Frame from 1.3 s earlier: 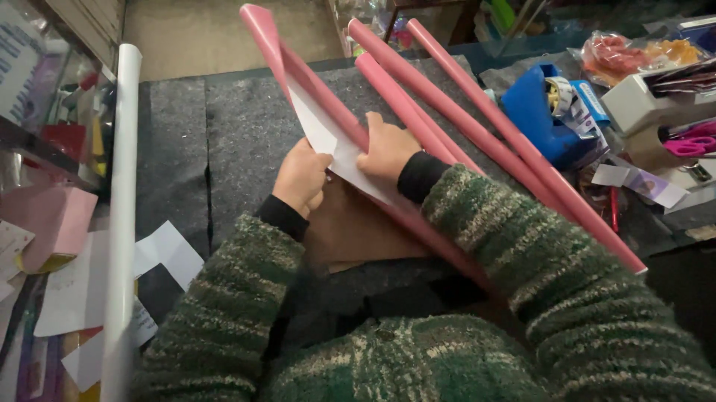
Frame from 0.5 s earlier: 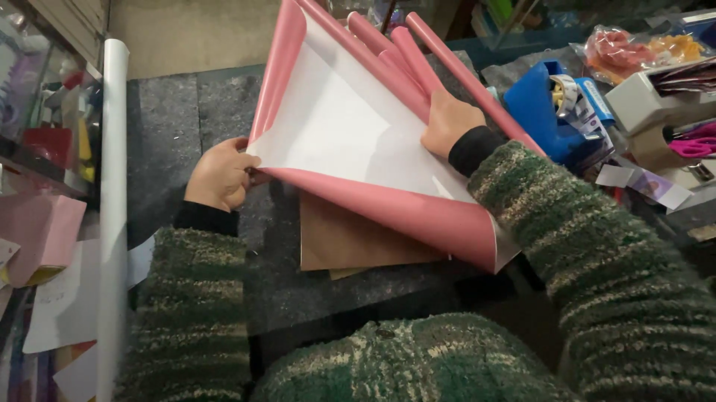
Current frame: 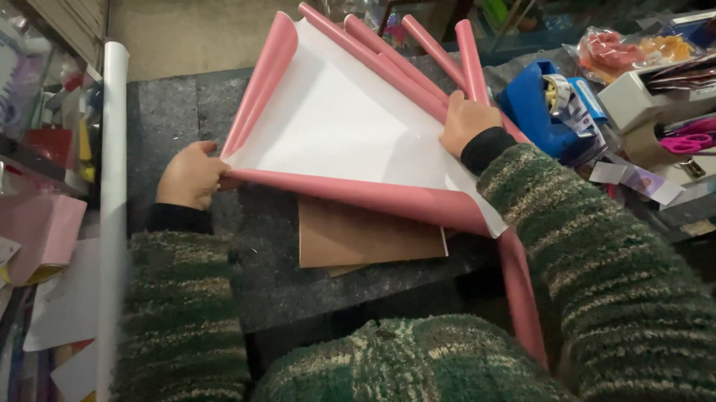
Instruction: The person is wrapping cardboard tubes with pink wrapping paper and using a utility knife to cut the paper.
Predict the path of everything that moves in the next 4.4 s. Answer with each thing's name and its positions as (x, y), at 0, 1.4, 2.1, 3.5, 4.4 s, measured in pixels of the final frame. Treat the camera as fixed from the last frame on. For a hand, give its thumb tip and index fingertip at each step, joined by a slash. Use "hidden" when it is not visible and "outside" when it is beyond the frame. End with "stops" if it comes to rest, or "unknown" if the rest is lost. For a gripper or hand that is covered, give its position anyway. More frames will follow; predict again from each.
pink wrapping paper sheet with white back: (352, 134) (336, 140) (329, 128) (336, 158) (328, 156)
pink paper roll: (479, 95) (432, 78) stops
left hand: (226, 168)/(216, 145) (231, 150)/(218, 135) (356, 142)/(362, 150) (297, 145)/(299, 143) (267, 154)/(270, 152)
right hand: (453, 123)/(461, 106) (398, 171)/(408, 156) (390, 160)/(383, 160) (375, 135)/(369, 131) (386, 137)/(379, 129)

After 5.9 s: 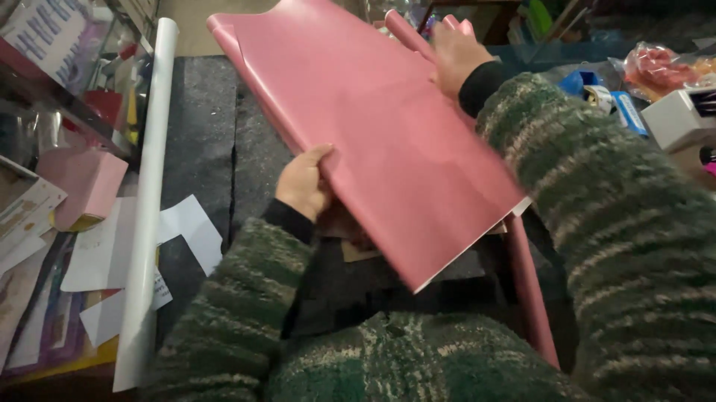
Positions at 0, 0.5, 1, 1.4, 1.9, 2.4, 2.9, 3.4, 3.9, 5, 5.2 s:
pink wrapping paper sheet with white back: (375, 128) (389, 118) (380, 99) (358, 97) (363, 119) (372, 126) (377, 122) (394, 119) (403, 120) (396, 119) (390, 122)
left hand: (328, 146)/(336, 140) (333, 136)/(357, 145) (347, 198)/(342, 192) (393, 215)/(394, 207) (409, 228)/(400, 231) (339, 238)/(322, 227) (354, 169)/(350, 150) (367, 149)/(367, 144) (370, 148)/(368, 139) (373, 168)/(370, 153) (392, 181)/(398, 150)
right hand: (431, 76)/(434, 35) (354, 185)/(343, 144) (388, 157)/(386, 126) (393, 137)/(375, 111) (431, 170)/(426, 151) (461, 153)/(462, 150) (459, 167)/(454, 155) (438, 246)/(439, 219) (552, 228)/(554, 228) (511, 161)/(514, 136) (510, 154)/(512, 139)

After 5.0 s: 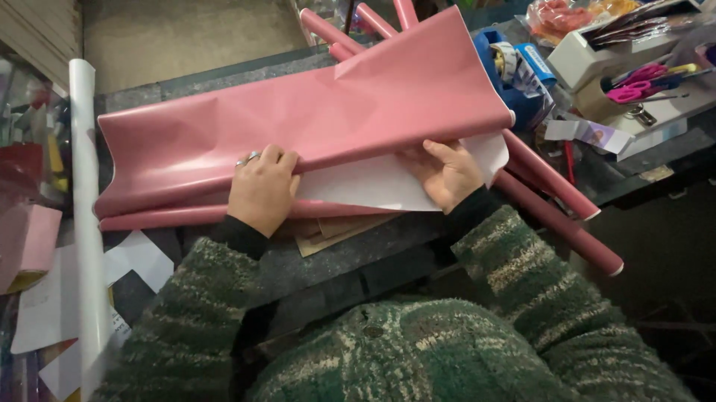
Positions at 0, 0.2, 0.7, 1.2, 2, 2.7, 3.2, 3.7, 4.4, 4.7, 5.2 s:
pink wrapping paper sheet with white back: (308, 125) (303, 129) (300, 135) (296, 129) (286, 130) (279, 146) (293, 140) (314, 133) (340, 128) (313, 127) (314, 135)
left hand: (298, 178)/(291, 163) (316, 187)/(313, 155) (289, 174)/(292, 164) (298, 159)/(294, 156) (294, 162)/(289, 158) (355, 237)/(354, 210) (343, 226)/(345, 222) (353, 223)/(350, 221) (261, 215)/(264, 209) (249, 229)/(261, 221) (290, 183)/(306, 171)
right hand: (428, 145)/(427, 121) (427, 139)/(428, 123) (437, 145)/(433, 122) (435, 138)/(434, 118) (480, 132)/(489, 120) (477, 154)/(475, 160) (500, 187)/(495, 173) (528, 178)/(528, 176) (462, 211)/(463, 199) (414, 239)/(413, 233) (391, 246)/(367, 220)

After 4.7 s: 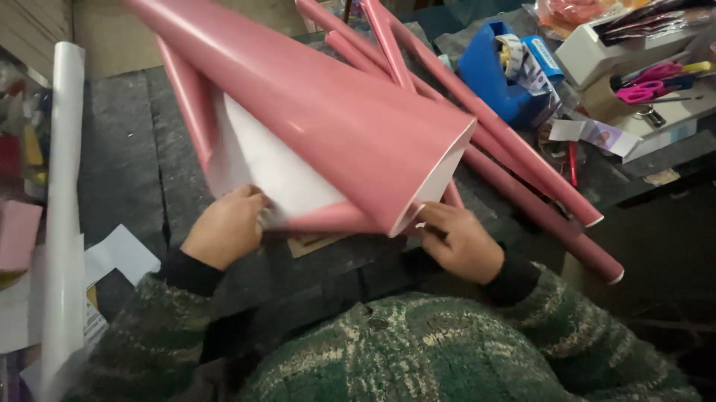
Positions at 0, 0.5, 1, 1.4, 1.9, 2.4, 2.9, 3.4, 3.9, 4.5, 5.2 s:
pink wrapping paper sheet with white back: (319, 112) (320, 120) (325, 105) (307, 111) (316, 106) (310, 111) (293, 116) (300, 118) (305, 116) (311, 108) (303, 112)
left hand: (253, 216)/(266, 208) (295, 169)/(312, 157) (316, 148)/(323, 143) (329, 161)/(323, 150) (294, 157)/(292, 153) (260, 161)/(272, 141) (224, 172)/(232, 146) (233, 177)/(252, 146) (231, 174)/(256, 156) (241, 165)/(247, 155) (263, 149)/(263, 146)
right hand: (422, 230)/(420, 223) (398, 236)/(374, 209) (377, 243)/(359, 216) (406, 155)/(400, 159) (419, 141)/(413, 137) (428, 133)/(418, 123) (434, 118)/(427, 114) (456, 86)/(452, 84) (450, 87)/(435, 84) (396, 222)/(395, 197) (367, 248)/(359, 241)

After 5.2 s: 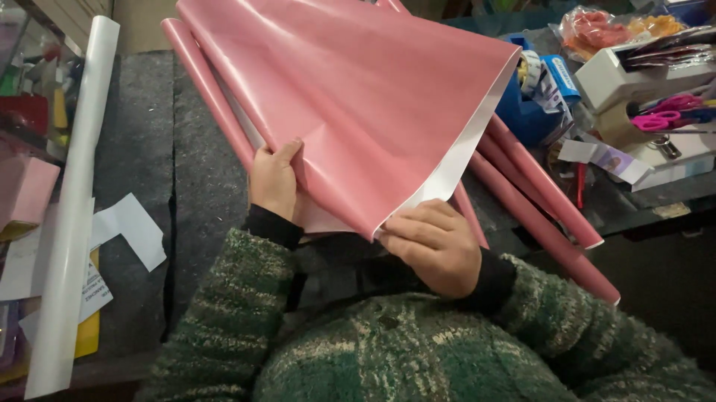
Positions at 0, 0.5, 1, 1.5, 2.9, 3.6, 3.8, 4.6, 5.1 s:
pink wrapping paper sheet with white back: (341, 106) (344, 99) (351, 103) (344, 93) (347, 93) (350, 87) (351, 84) (357, 74) (365, 76)
left hand: (294, 139)/(294, 137) (306, 140)/(307, 129) (289, 158)/(265, 142) (350, 209)/(349, 194) (360, 217)/(358, 197) (363, 209)/(360, 190) (367, 207)/(362, 195) (337, 176)/(338, 164) (342, 194)/(336, 177)
right hand: (393, 246)/(387, 237) (385, 239)/(372, 227) (388, 231)/(379, 220) (401, 220)/(396, 198) (393, 209)/(383, 191) (391, 204)/(391, 185) (390, 210)/(390, 191) (422, 190)/(442, 169) (402, 178)/(412, 170)

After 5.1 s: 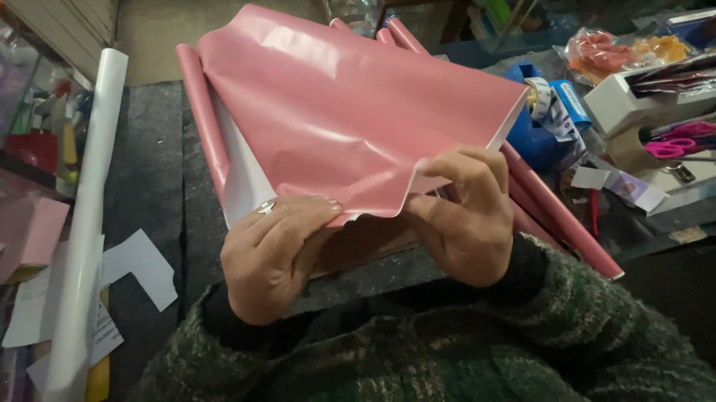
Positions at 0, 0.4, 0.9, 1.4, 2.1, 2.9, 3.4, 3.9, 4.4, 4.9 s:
pink wrapping paper sheet with white back: (352, 112) (351, 112) (351, 113) (348, 108) (348, 109) (350, 120) (322, 151) (303, 157) (309, 158) (315, 145)
left hand: (336, 226)/(328, 210) (331, 222)/(330, 204) (337, 213)/(338, 199) (340, 214)/(344, 193) (341, 216)/(350, 198) (321, 245)/(328, 238) (261, 306)/(270, 294) (195, 312)/(203, 303) (175, 316)/(189, 305) (170, 256)/(171, 257)
right hand: (394, 207)/(403, 200) (400, 217)/(408, 218) (401, 224)/(413, 222) (382, 216)/(390, 207) (378, 222)/(395, 215) (393, 235)/(406, 226) (493, 156)/(496, 138) (457, 168)/(454, 143) (458, 196)/(446, 165) (457, 207)/(439, 179)

